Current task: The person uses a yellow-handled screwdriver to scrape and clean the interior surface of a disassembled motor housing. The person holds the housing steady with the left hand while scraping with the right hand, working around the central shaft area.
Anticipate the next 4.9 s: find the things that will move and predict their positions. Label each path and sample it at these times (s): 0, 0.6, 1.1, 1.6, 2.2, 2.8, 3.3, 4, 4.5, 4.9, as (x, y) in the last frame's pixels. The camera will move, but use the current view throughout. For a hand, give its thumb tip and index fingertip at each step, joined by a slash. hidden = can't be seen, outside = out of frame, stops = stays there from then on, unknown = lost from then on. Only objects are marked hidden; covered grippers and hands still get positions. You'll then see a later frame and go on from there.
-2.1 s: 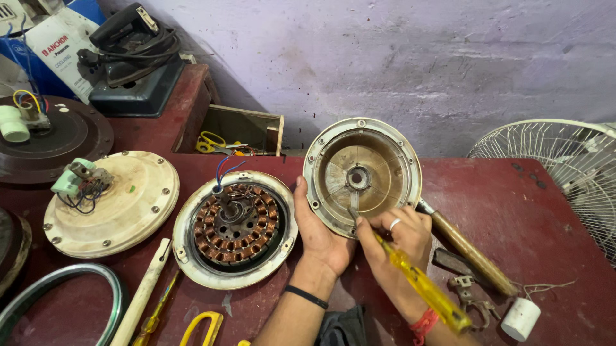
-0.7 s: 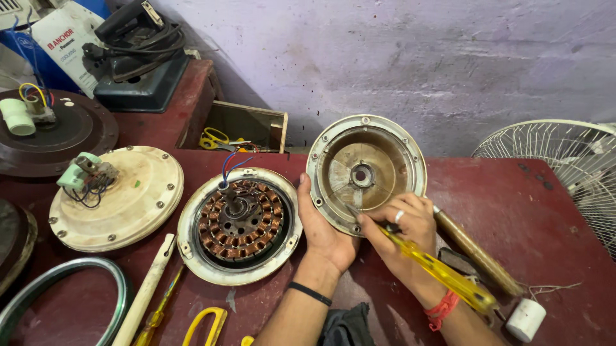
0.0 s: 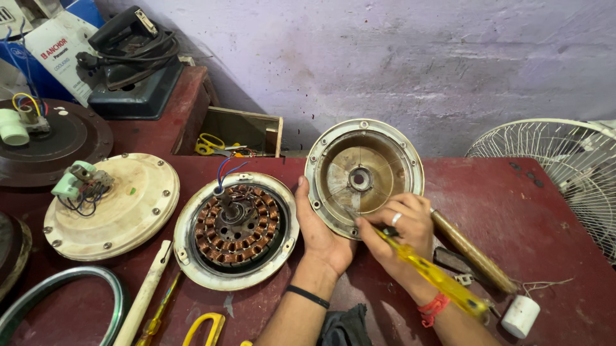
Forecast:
large yellow-handled screwdriver: (424, 268) (413, 263) (421, 267) (409, 262) (417, 263) (407, 266) (418, 263) (406, 269) (409, 271) (396, 273)
right hand: (360, 219)/(368, 222) (358, 221)/(366, 222) (354, 218)/(361, 219) (352, 216)/(360, 216) (356, 215)/(363, 217) (351, 215)/(358, 213) (355, 213)/(362, 212) (355, 214)/(361, 212) (355, 215)/(362, 215) (354, 221)/(357, 210)

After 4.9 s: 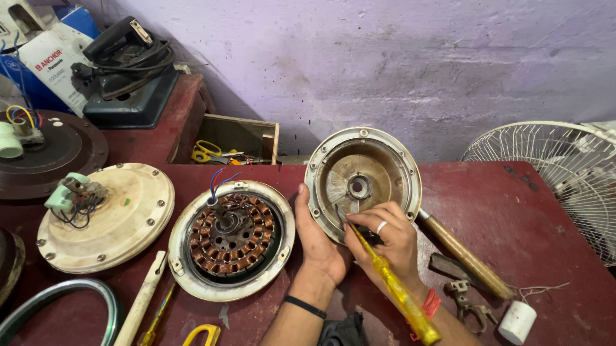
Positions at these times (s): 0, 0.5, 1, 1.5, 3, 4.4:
large yellow-handled screwdriver: (390, 279) (403, 273) (407, 269) (414, 264) (416, 267) (421, 264)
right hand: (347, 228)/(350, 217) (348, 222)/(354, 219) (349, 220)/(356, 218) (351, 219)/(357, 218) stops

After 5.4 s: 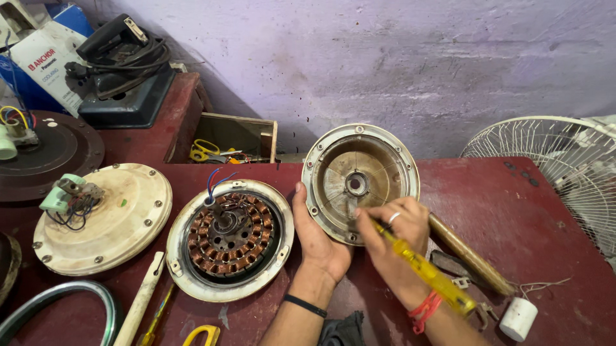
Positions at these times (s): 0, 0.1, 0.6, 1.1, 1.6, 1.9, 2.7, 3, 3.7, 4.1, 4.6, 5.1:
large yellow-handled screwdriver: (419, 264) (419, 265) (420, 263) (421, 262) (416, 267) (421, 262) (425, 263) (422, 264) (422, 264) (408, 276) (413, 271) (420, 270)

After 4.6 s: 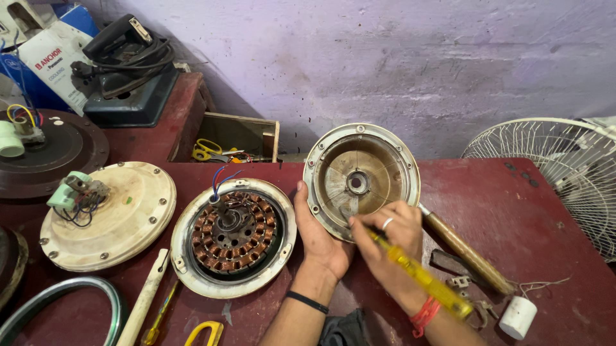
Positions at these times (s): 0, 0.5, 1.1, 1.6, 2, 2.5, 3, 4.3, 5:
large yellow-handled screwdriver: (412, 268) (419, 267) (407, 272) (407, 276) (427, 259) (428, 257) (428, 256) (421, 267) (428, 255)

